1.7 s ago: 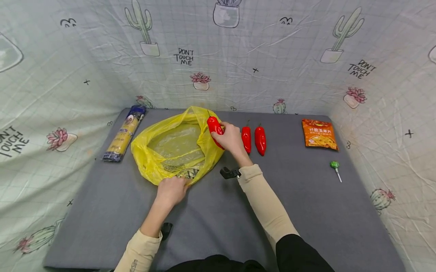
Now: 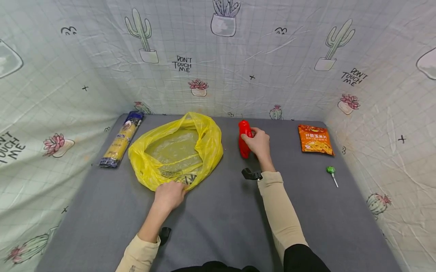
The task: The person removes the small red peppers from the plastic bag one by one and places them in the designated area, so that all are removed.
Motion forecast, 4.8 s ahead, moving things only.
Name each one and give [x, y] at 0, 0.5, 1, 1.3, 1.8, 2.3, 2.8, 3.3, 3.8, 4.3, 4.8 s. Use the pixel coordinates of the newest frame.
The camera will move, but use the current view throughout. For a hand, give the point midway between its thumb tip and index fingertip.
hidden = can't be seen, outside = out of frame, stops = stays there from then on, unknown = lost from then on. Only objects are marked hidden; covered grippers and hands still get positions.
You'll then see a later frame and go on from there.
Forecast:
small red pepper: [246, 134] [254, 135] [261, 137] [265, 138] [270, 142] [273, 145] stops
right hand: [246, 131] [254, 132] [261, 135] [265, 136] [271, 138] [275, 141] stops

